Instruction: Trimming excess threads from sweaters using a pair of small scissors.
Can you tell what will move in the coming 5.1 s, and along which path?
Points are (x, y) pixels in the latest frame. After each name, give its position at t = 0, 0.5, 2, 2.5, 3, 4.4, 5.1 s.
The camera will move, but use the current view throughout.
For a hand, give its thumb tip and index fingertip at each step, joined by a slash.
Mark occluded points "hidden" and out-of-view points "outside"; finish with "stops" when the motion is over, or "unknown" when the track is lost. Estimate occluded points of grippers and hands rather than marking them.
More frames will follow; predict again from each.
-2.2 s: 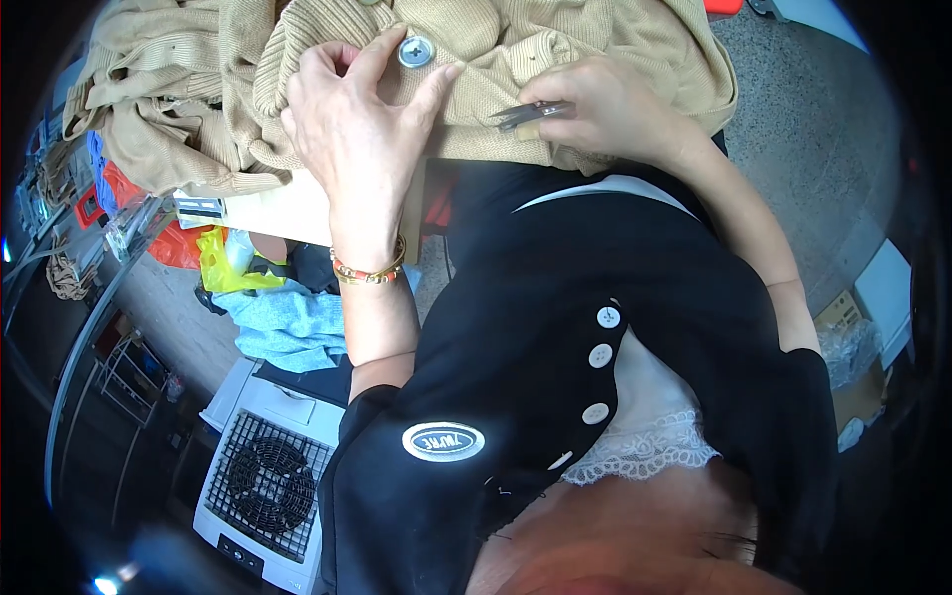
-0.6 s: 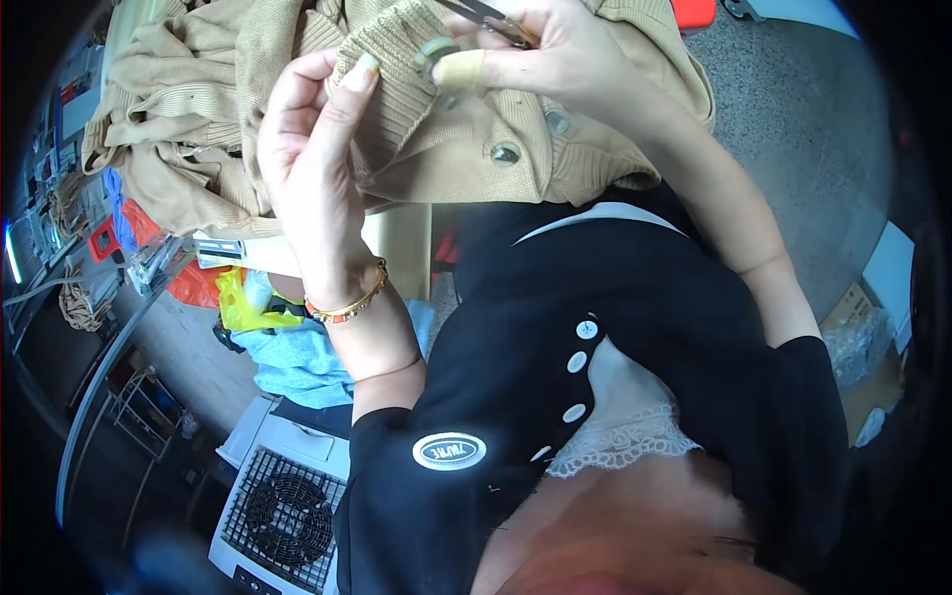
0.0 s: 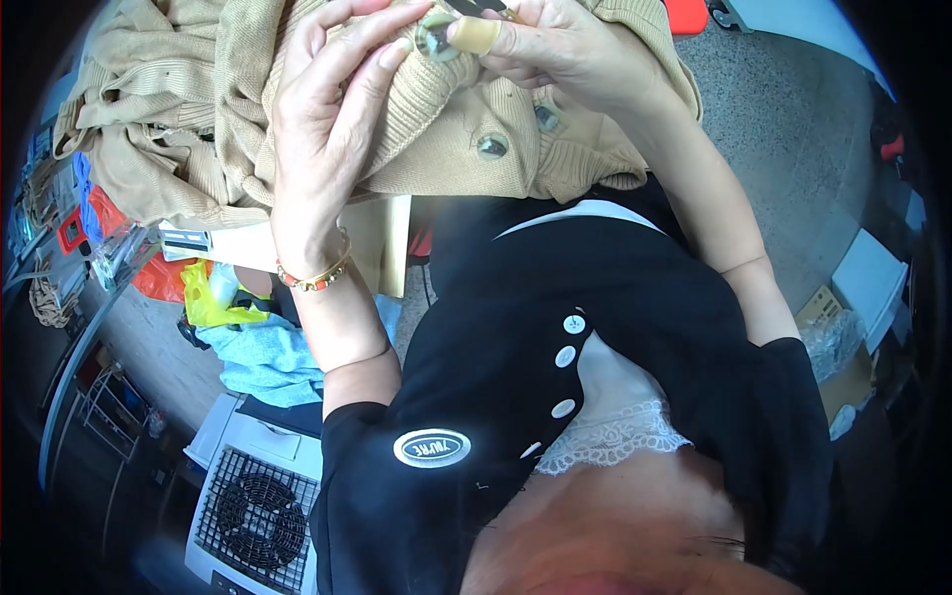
small thread snips: (479, 6) (469, 12) (484, 19) (492, 14) hidden (495, 44) (482, 26)
left hand: (396, 49)/(419, 6) (390, 57)/(396, 15) (426, 68)/(439, 49) (435, 60)/(446, 36) (431, 55)/(440, 30) (409, 27)/(411, 23) (417, 25)/(417, 23)
right hand: (449, 34)/(461, 60) (455, 41)/(460, 62) (490, 34)/(494, 61) (494, 32)/(504, 60) unknown

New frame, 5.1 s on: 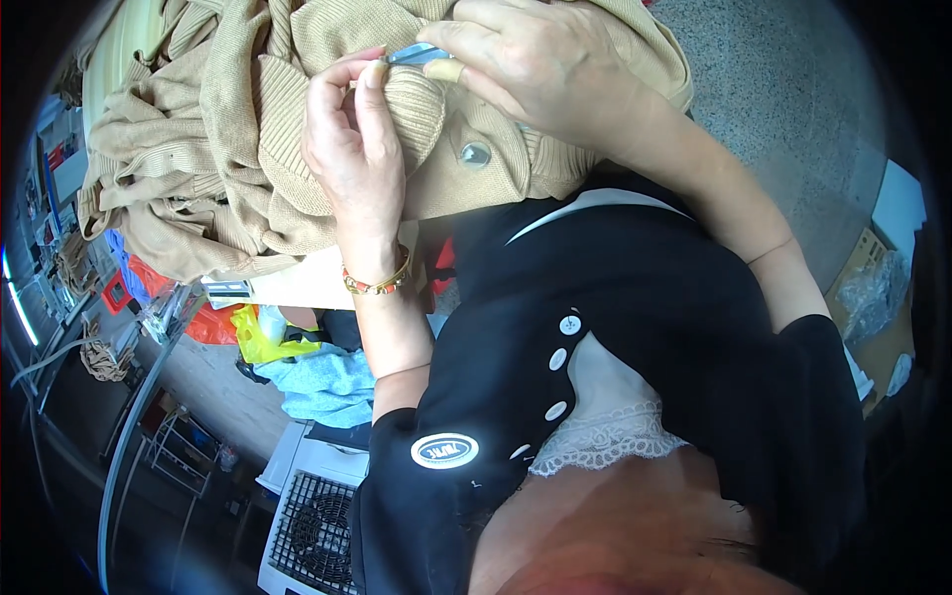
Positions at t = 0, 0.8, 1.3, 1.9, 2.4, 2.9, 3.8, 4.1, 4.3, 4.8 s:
small thread snips: (424, 54) (420, 52) (435, 52) (511, 78) outside (676, 64) (278, 170) (237, 199) (249, 184) (289, 114)
beige knit cardigan with buttons: (458, 116) (461, 116) (457, 118) (464, 138) (440, 132) (432, 134) (353, 184) (335, 192) (338, 188) (353, 179)
left hand: (372, 67)/(373, 64) (373, 63)/(373, 64) (358, 76)/(345, 63) (312, 205)/(283, 141) (159, 225)/(114, 197) (227, 196)/(207, 173) (216, 222)/(228, 208) (218, 216)/(230, 194) (219, 216)/(232, 195) (225, 217)/(242, 190)
right hand: (447, 59)/(454, 35) (451, 55)/(460, 36) (447, 61)/(450, 36) (504, 107)/(470, 78) (617, 20)/outside (681, 83)/(660, 70) (305, 173)/(235, 161) (254, 203)/(195, 210) (255, 185)/(209, 185) (279, 146)/(238, 132)

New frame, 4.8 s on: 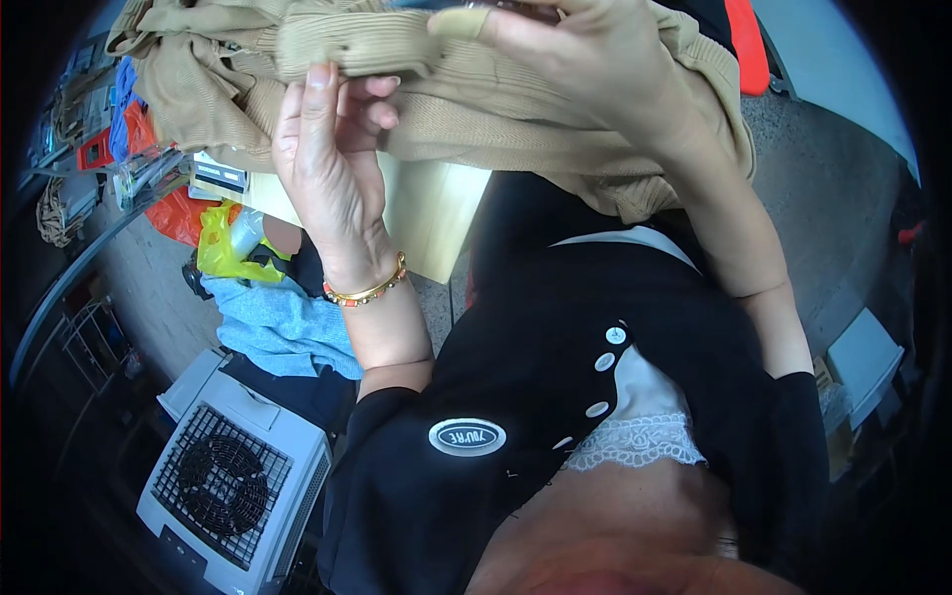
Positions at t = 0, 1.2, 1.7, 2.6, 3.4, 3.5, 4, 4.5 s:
small thread snips: (498, 6) (493, 46) (490, 49) (613, 88) (629, 113) stops
beige knit cardigan with buttons: (498, 107) (512, 113) (515, 117) (563, 127) (578, 126) stops
left hand: (312, 70)/(343, 55) (395, 55)/(386, 63) (396, 57)/(386, 63) (514, 100)/(510, 113) (541, 93)/(549, 105) (546, 93)/(554, 104) stops
right hand: (461, 26)/outside (495, 60)/(476, 22) (504, 57)/(482, 27) (610, 111)/(591, 64) (624, 128)/(624, 77) (626, 126)/(628, 80) stops

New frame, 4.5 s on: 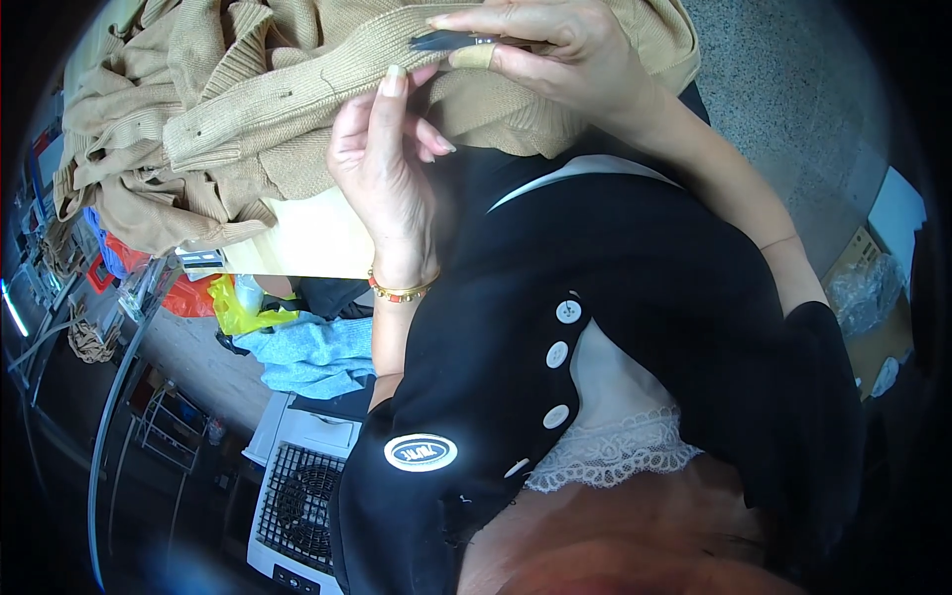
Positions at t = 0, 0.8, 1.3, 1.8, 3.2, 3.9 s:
small thread snips: (461, 40) (457, 38) hidden hidden hidden (610, 25)
beige knit cardigan with buttons: (443, 83) (445, 83) (452, 73) (498, 64) (503, 40) (499, 44)
left hand: (384, 75)/(409, 77) (382, 76)/(408, 71) (384, 73)/(408, 69) (473, 44)/(480, 70) (445, 32)/(478, 40) (514, 14)/(525, 17)
right hand: (467, 55)/(438, 24) (460, 53)/(429, 25) (494, 25)/outside (558, 16)/outside outside (573, 32)/(568, 20)

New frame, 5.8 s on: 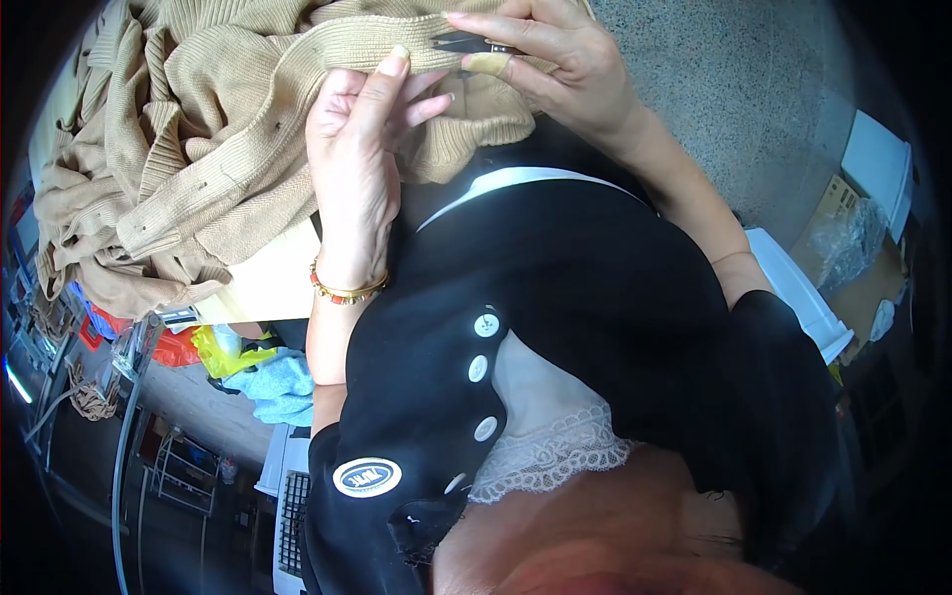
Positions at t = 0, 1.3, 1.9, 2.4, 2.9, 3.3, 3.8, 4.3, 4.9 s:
small thread snips: (479, 45) (388, 48) (402, 50) (438, 58) (420, 68) (419, 70) (420, 72) (422, 79) (456, 99)
beige knit cardigan with buttons: (387, 89) (364, 116) (369, 119) (369, 111) (368, 120) (371, 119) (373, 119) (378, 122) (341, 40)
left hand: (386, 60)/(392, 82) (336, 110)/(327, 93) (359, 104)/(350, 95) (337, 88)/(321, 68) (347, 85)/(316, 67) (350, 76)/(316, 61) (355, 75)/(324, 60) (355, 85)/(327, 69) (218, 73)/(194, 60)
right hand: (478, 56)/(453, 23) (382, 92)/(366, 96) (408, 65)/(381, 87) (440, 81)/(404, 23) (438, 87)/(397, 30) (436, 93)/(406, 39) (433, 71)/(407, 44) (433, 95)/(410, 53) (456, 123)/(424, 97)

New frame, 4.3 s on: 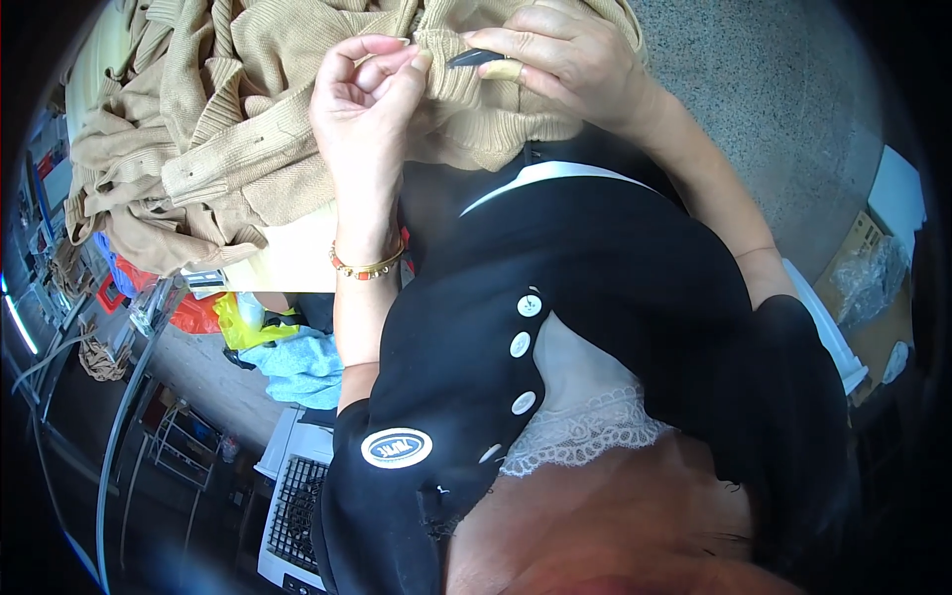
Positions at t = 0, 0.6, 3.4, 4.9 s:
small thread snips: (479, 58) (504, 88) hidden hidden
beige knit cardigan with buttons: (431, 97) (408, 26) (108, 126) (108, 126)
left hand: (415, 58)/(389, 40) (287, 27)/(263, 15) unknown
right hand: (488, 75)/(471, 32) (504, 111)/(474, 83) unknown

